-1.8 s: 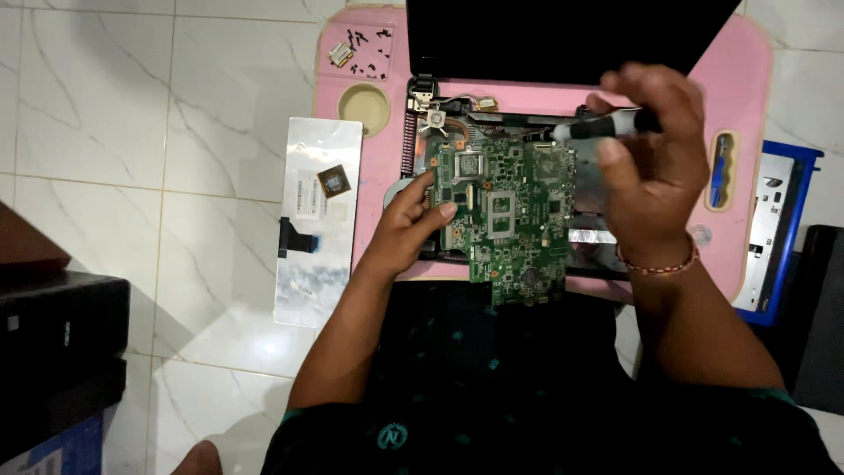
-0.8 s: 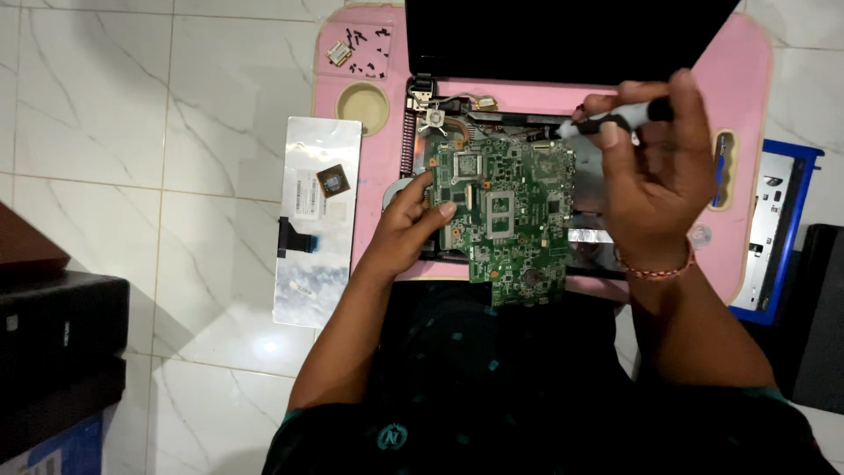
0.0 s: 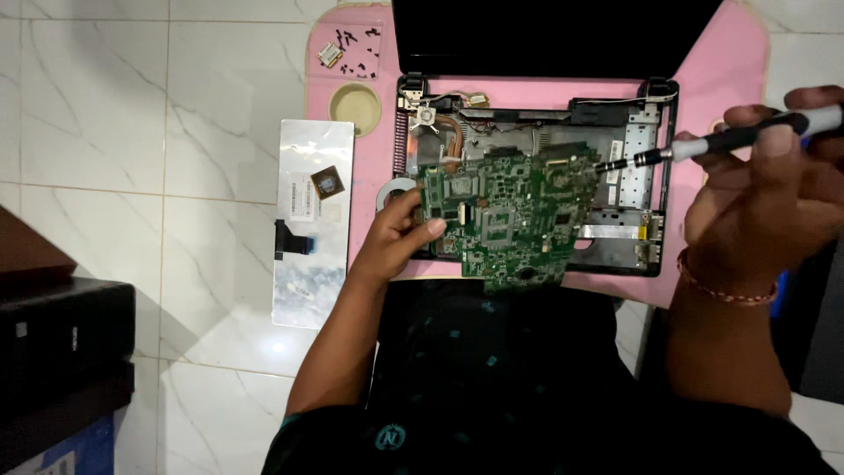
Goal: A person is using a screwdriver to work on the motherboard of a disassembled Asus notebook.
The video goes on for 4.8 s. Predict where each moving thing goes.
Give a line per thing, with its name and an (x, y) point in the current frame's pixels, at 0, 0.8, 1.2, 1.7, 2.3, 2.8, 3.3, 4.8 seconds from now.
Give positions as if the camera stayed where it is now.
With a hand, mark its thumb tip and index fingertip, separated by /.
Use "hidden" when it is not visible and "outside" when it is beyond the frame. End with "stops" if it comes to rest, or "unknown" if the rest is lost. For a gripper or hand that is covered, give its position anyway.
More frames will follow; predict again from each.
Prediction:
black and white precision screwdriver: (715, 144) (552, 172) (546, 170) (627, 112) (606, 113) (581, 127) (603, 121) (545, 149)
left hand: (439, 222)/(435, 185) (444, 224)/(446, 190) (443, 228)/(446, 191) (445, 214)/(433, 172) (445, 214)/(433, 173) (445, 214)/(433, 172) (447, 212)/(434, 171) (451, 210)/(463, 205)
right hand: (772, 127)/(805, 113) (572, 128)/(573, 69) (566, 129)/(566, 73) (676, 84)/(742, 38) (649, 96)/(703, 59) (620, 120)/(663, 85) (649, 112)/(701, 76) (572, 131)/(615, 89)

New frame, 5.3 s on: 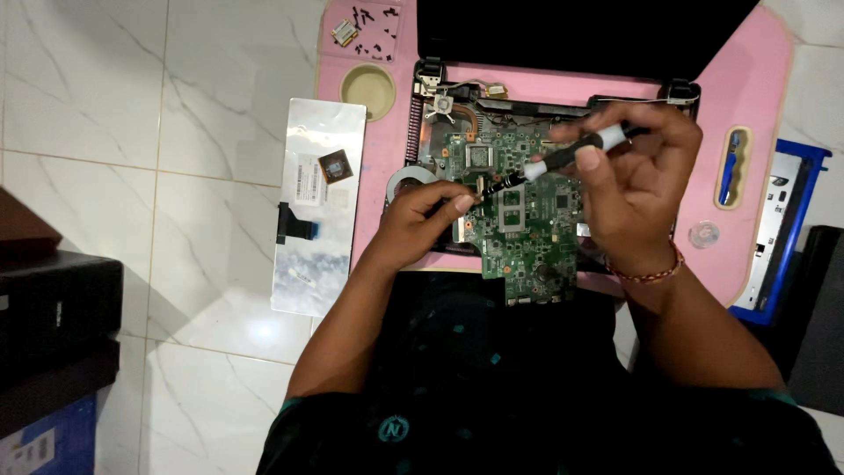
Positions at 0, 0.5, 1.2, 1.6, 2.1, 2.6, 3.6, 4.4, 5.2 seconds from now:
black and white precision screwdriver: (554, 161) (553, 173) (597, 144) (642, 115) (620, 117) (611, 118) (582, 115) (575, 107) (575, 110)
left hand: (467, 202)/(476, 201) (465, 201)/(474, 201) (459, 197)/(479, 195) (469, 206)/(475, 174) (468, 205)/(466, 156) (468, 205)/(466, 157) (467, 206)/(435, 132) stops
right hand: (589, 148)/(632, 116) (581, 168)/(615, 137) (618, 135)/(684, 85) (658, 106)/(723, 76) (633, 109)/(685, 78) (621, 114)/(674, 80) (588, 117)/(616, 81) (586, 110)/(609, 70) (587, 102)/(602, 85)

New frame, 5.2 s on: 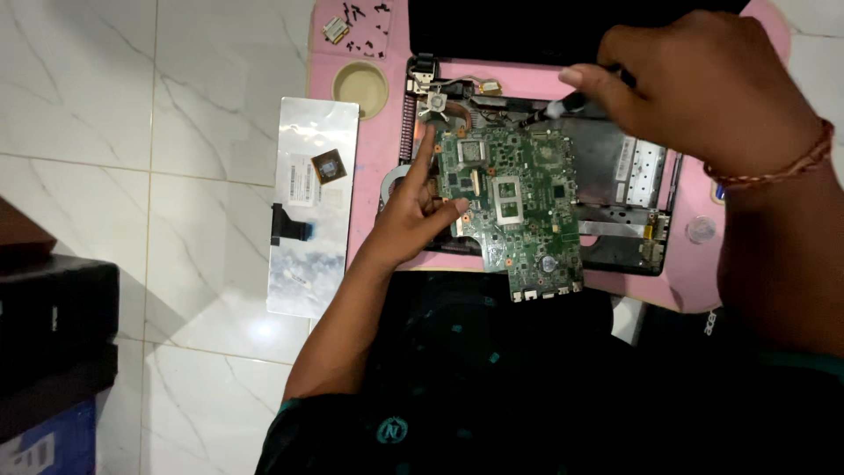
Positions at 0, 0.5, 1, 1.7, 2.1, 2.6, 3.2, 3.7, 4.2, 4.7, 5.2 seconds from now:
black and white precision screwdriver: (571, 103) (571, 104) (569, 102) (707, 117) (680, 142) (617, 156) (649, 156) (594, 159) (595, 156) (608, 119) (609, 106)
left hand: (463, 203)/(429, 127) (464, 203)/(430, 126) (466, 199)/(431, 124) (466, 198)/(433, 124) (466, 195)/(434, 121) (459, 202)/(437, 142) (456, 211)/(446, 165) (457, 216)/(448, 166) (459, 216)/(454, 168) (458, 209)/(450, 157) (458, 209)/(452, 155)
right hand: (584, 95)/(599, 77) (580, 102)/(600, 71) (583, 104)/(597, 61) (710, 108)/(766, 68) (664, 129)/(672, 110) (610, 162)/(598, 148) (610, 140)/(615, 132) (585, 143)/(573, 136) (607, 142)/(567, 132) (559, 130)/(559, 119) (549, 122)/(557, 120)

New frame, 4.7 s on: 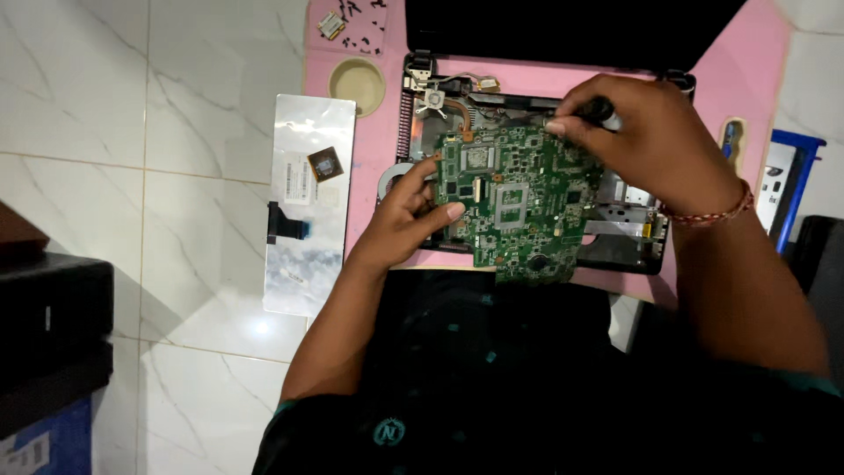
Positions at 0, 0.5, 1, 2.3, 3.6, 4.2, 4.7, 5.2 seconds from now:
black and white precision screwdriver: (607, 117) (608, 104) (617, 102) (604, 95) (604, 90) (588, 92) stops
left hand: (456, 208)/(448, 155) (456, 208)/(450, 153) (455, 207)/(443, 154) (459, 183)/(441, 138) stops
right hand: (557, 128)/(558, 118) (548, 120)/(555, 118) (561, 108)/(560, 99) (617, 91)/(651, 58) (626, 71)/(667, 49) (601, 93)/(626, 59) (595, 98)/(617, 52) (593, 90)/(630, 65)

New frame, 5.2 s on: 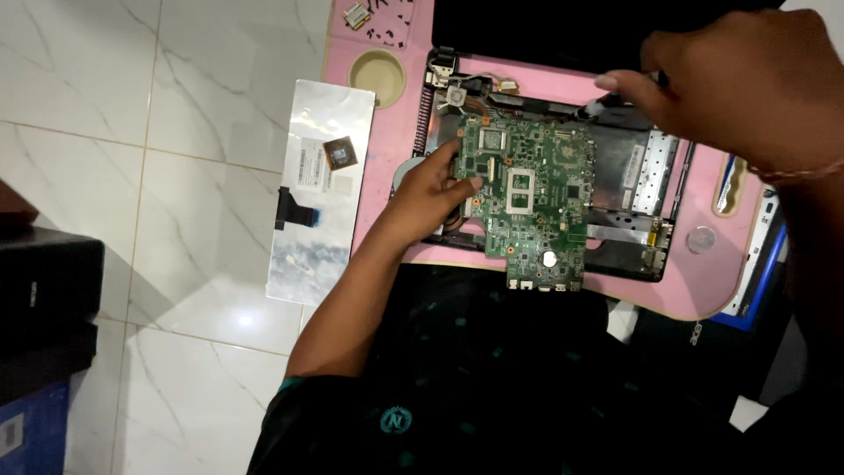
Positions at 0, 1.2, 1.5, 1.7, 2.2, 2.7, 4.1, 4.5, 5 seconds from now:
black and white precision screwdriver: (608, 102) (608, 103) (610, 102) (611, 104) (611, 106) (603, 106) (677, 208) (662, 203) (640, 207)
right hand: (617, 97)/(654, 76) (615, 108)/(646, 73) (623, 98)/(656, 85) (622, 102)/(648, 72) (623, 97)/(662, 92) (608, 99)/(651, 78) (638, 149)/(636, 142) (616, 155)/(622, 174) (595, 183)/(612, 185)

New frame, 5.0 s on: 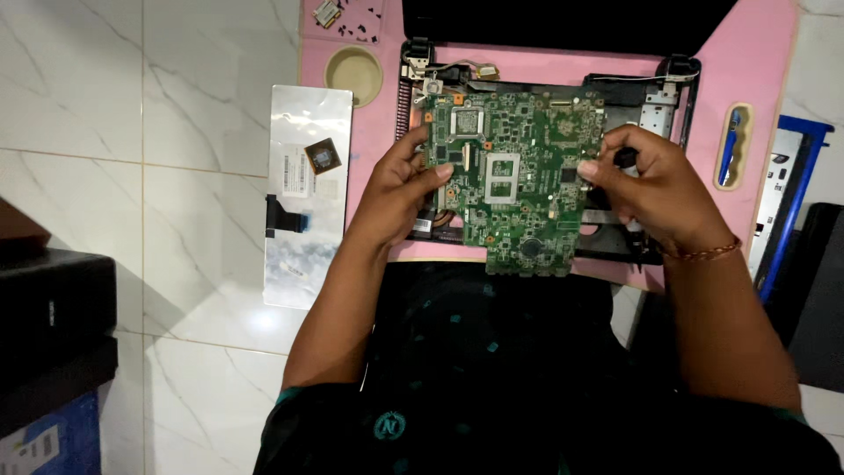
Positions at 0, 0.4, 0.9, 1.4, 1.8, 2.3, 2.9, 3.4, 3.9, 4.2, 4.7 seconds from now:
green laptop motherboard: (514, 177) (511, 166) (501, 137) (500, 136) (485, 118) (475, 109) (463, 103) (473, 107) stops
black and white precision screwdriver: (630, 191) (630, 211) (603, 211) (613, 210) (764, 193) (719, 188) (688, 188) hidden hidden hidden hidden
left hand: (447, 172)/(437, 129) (440, 167)/(425, 122) (425, 152)/(407, 117) (426, 156)/(407, 121) (418, 151)/(397, 121) (410, 149)/(384, 120) (399, 150)/(368, 125) (407, 152)/(376, 122) (407, 153)/(378, 127) stops
right hand: (583, 169)/(601, 169) (584, 174)/(582, 154) (541, 200)/(575, 183) (552, 197)/(579, 176) (787, 152)/(802, 120) (712, 136)/(724, 122) (712, 122)/(712, 114) (678, 122)/(673, 78) (672, 128)/(672, 78) (656, 135)/(670, 83) (670, 127)/(668, 81)

